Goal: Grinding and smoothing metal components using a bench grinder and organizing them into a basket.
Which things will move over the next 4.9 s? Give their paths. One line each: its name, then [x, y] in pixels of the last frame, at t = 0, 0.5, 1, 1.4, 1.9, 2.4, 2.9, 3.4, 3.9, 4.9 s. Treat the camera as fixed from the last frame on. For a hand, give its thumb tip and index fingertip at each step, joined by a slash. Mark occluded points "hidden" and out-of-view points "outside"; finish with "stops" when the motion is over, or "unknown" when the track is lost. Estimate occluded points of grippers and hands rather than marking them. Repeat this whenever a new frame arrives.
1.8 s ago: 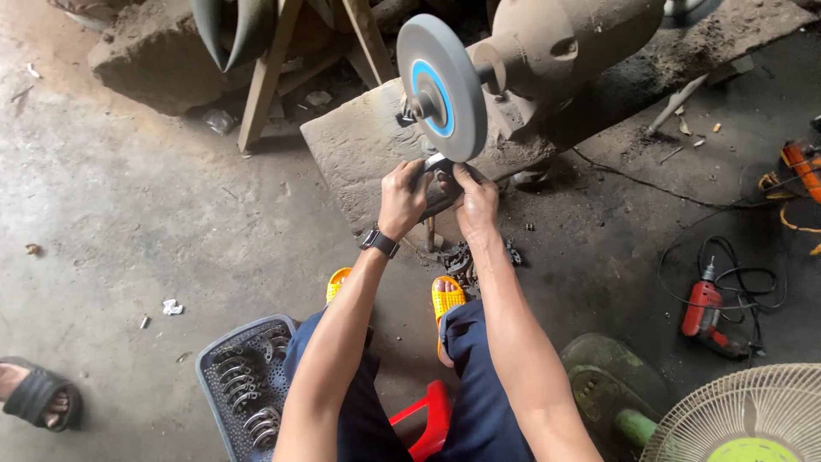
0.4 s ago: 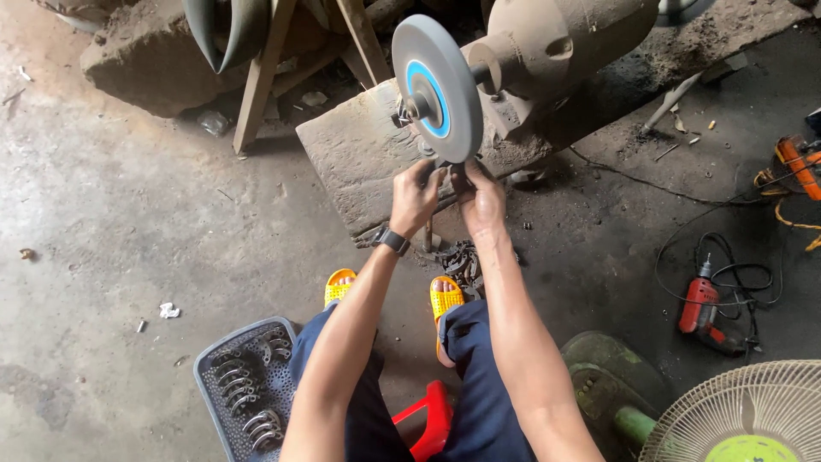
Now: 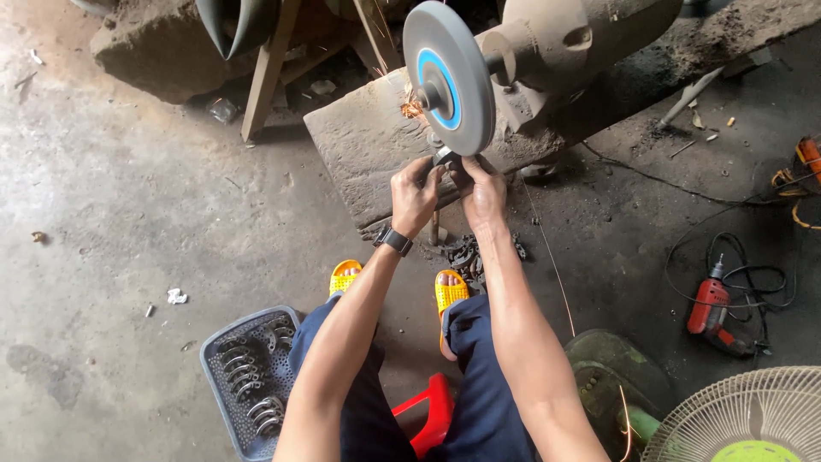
curved metal brake shoe: [445, 157] [446, 156] [444, 161] [450, 159] [459, 159] [430, 159] [450, 161] [450, 158] [409, 159] [428, 150]
left hand: [440, 164]/[439, 163] [445, 163]/[442, 164] [431, 174]/[427, 168] [448, 165]/[445, 161] [458, 157]/[457, 158] [415, 175]/[413, 170] [449, 170]/[446, 175] [445, 171]/[445, 175] [395, 176]/[393, 167] [414, 168]/[414, 173]
right hand: [464, 148]/[463, 149] [467, 148]/[470, 149] [458, 160]/[457, 161] [472, 151]/[471, 153] [482, 145]/[481, 150] [443, 160]/[443, 160] [471, 151]/[470, 151] [467, 151]/[465, 154] [423, 160]/[423, 160] [440, 151]/[438, 153]

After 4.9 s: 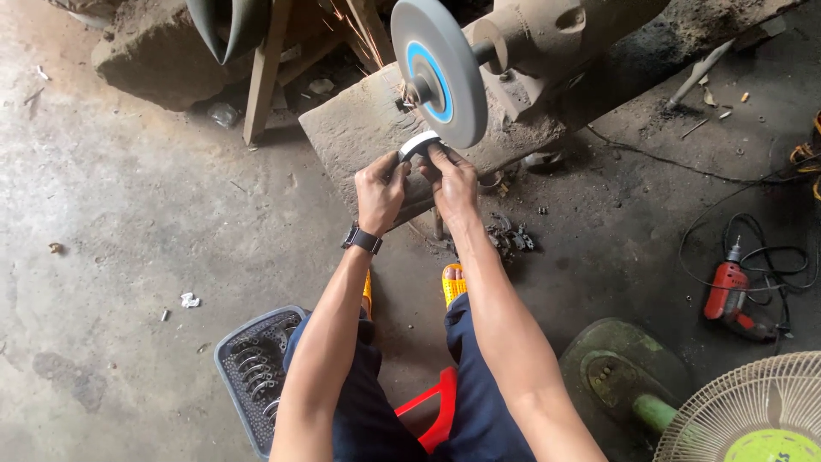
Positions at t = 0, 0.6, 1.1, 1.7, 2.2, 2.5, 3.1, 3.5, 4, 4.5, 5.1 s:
curved metal brake shoe: [418, 144] [414, 152] [421, 146] [410, 146] [417, 163] [437, 160] [455, 154] [440, 160] [428, 164] [449, 151] [434, 158]
left hand: [405, 164]/[406, 168] [399, 169]/[399, 162] [409, 164]/[410, 160] [395, 163]/[396, 158] [405, 179]/[401, 165] [425, 178]/[420, 164] [446, 158]/[446, 157] [436, 174]/[441, 185] [416, 187]/[411, 177] [437, 159]/[434, 147] [422, 176]/[418, 166]
right hand: [431, 144]/[430, 147] [427, 152]/[424, 154] [438, 147]/[434, 147] [424, 149]/[422, 148] [431, 164]/[430, 162] [452, 164]/[450, 162] [469, 156]/[468, 160] [457, 154]/[456, 154] [439, 164]/[438, 161] [465, 154]/[466, 151] [448, 159]/[449, 155]

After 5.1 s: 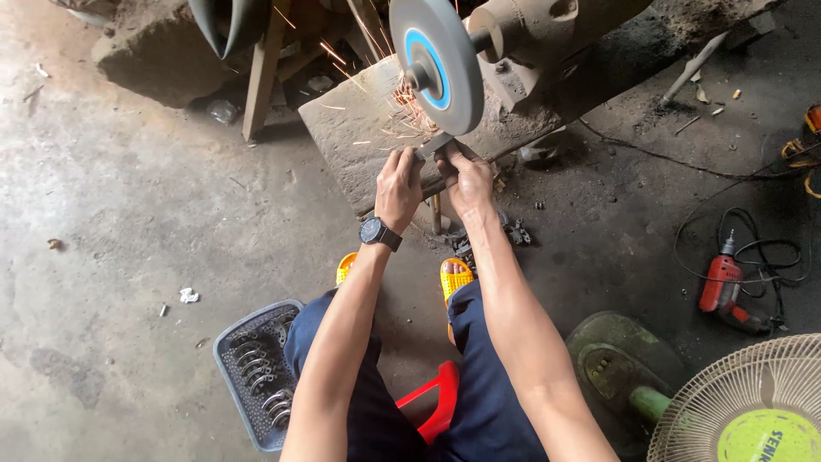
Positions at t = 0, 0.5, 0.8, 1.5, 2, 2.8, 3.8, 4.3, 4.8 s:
curved metal brake shoe: [434, 145] [438, 207] [431, 317] [193, 381] [277, 330] hidden hidden hidden hidden
curved metal brake shoe: hidden hidden hidden hidden hidden hidden [514, 243] [566, 237] [502, 176]
left hand: [421, 162]/[417, 153] [445, 239]/[435, 219] [434, 356]/[430, 331] [214, 395]/[201, 388] [286, 344]/[281, 337] [305, 365]/[308, 347] unknown
right hand: [447, 147]/[448, 143] [445, 194]/[440, 197] [438, 297]/[430, 300] [439, 258]/[436, 253] [421, 256]/[419, 253] [496, 233]/[493, 230] [511, 251]/[518, 244] [565, 243]/[570, 237] [500, 180]/[510, 168]

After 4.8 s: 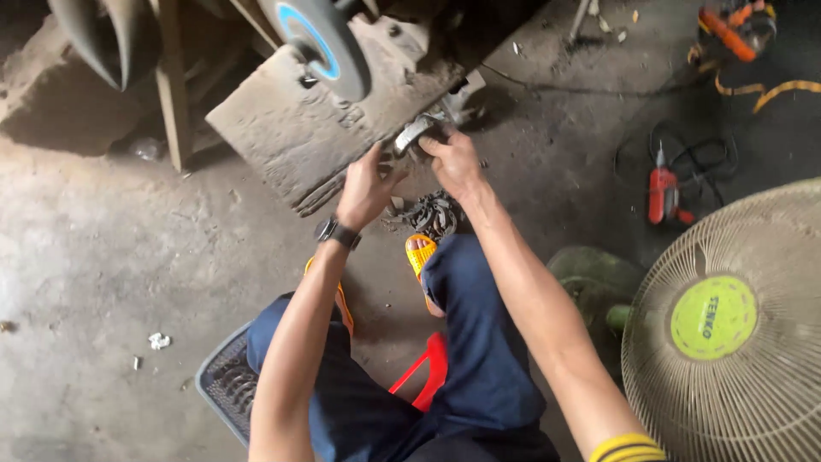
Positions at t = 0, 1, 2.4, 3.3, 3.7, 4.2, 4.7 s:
curved metal brake shoe: [413, 133] [354, 116] [352, 112] [338, 107] [345, 110] [331, 111] [327, 109]
left hand: [403, 169]/[394, 152] [337, 112]/[335, 115] [343, 108]/[343, 109] [331, 115]/[331, 112] [340, 108]/[339, 108] [324, 125]/[320, 120] [322, 126]/[323, 124]
right hand: [413, 138]/[420, 124] [366, 110]/[366, 107] [368, 101]/[374, 98] [355, 106]/[361, 102] [361, 101]/[366, 102] [347, 110]/[351, 107] [344, 104]/[346, 105]

